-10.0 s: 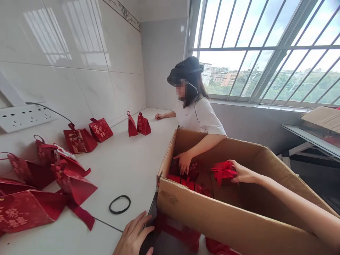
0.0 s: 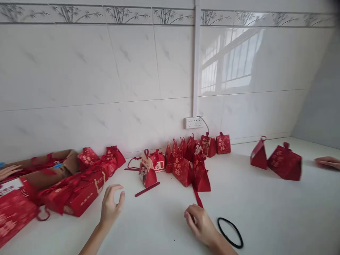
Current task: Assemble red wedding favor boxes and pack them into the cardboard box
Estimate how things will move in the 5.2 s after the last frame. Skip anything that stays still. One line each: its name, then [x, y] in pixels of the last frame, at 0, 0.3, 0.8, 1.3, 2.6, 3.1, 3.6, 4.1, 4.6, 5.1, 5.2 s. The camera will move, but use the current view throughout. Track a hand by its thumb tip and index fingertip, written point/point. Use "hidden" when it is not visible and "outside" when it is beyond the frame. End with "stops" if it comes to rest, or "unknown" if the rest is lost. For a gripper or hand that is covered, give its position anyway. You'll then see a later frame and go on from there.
red favor box with bow and gold rope handle: [108, 167] [108, 167] [90, 175] [64, 171] hidden hidden [163, 182] [156, 168] stops
left hand: [122, 190]/[123, 189] [94, 176]/[86, 170] [106, 178]/[93, 171] [105, 170]/[95, 151] unknown
right hand: [186, 211]/[188, 222] [186, 215]/[190, 228] [193, 208]/[194, 216] [192, 200]/[194, 208] [180, 145]/[170, 155] unknown

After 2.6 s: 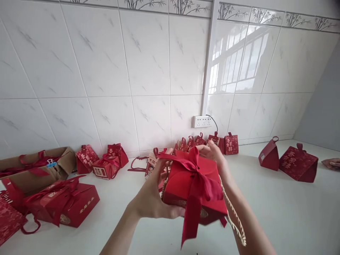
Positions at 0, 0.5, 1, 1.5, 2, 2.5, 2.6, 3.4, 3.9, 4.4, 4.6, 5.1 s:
red favor box with bow and gold rope handle: hidden hidden [188, 183] [175, 167] [173, 165] [174, 166] [175, 166] [177, 165] [175, 166] [174, 166] [175, 166] [167, 167]

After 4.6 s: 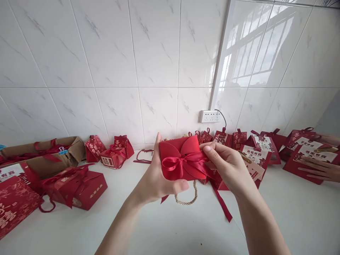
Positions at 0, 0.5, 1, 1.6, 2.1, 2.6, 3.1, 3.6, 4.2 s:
red favor box with bow and gold rope handle: [182, 159] [175, 160] [166, 153] [174, 158] [247, 142] hidden hidden hidden hidden
left hand: [188, 177]/[169, 138] [177, 155]/[160, 137] [168, 148]/[150, 136] [177, 154]/[159, 138] unknown
right hand: [204, 145]/[203, 158] [195, 151]/[197, 164] [186, 169]/[197, 183] [196, 179]/[198, 138] [232, 167]/[290, 139] unknown

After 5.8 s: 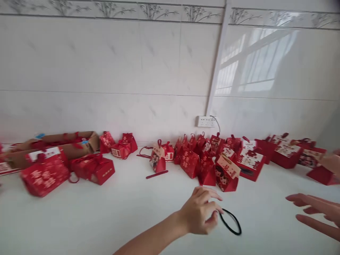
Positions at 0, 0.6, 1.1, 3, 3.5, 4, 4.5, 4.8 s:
red favor box with bow and gold lettering: hidden [97, 175] [106, 175] hidden [154, 181] [160, 179] [167, 182] [166, 179]
left hand: [213, 214]/[220, 213] [95, 178]/[84, 168] [110, 181]/[101, 170] unknown

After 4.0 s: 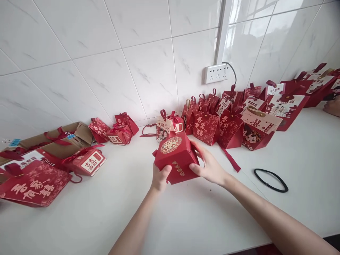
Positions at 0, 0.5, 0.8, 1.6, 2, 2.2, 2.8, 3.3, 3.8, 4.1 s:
red favor box with bow and gold lettering: [176, 158] [186, 159] [183, 155] [180, 157] [178, 155] stops
left hand: [170, 165]/[172, 153] [172, 160]/[169, 147] [175, 157]/[169, 145] [181, 162]/[175, 152] [172, 156]/[171, 160] [170, 155]/[169, 160] [168, 154]/[169, 158] [166, 153]/[168, 157] [171, 154]/[169, 158] [176, 155]/[168, 156]
right hand: [186, 165]/[183, 144] [195, 142]/[190, 148] [192, 144]/[185, 146] [184, 159]/[185, 145] [185, 154]/[196, 156] [185, 153]/[196, 158] [189, 146]/[196, 155] [189, 145]/[195, 154] [187, 150]/[189, 152] [188, 147]/[191, 153]

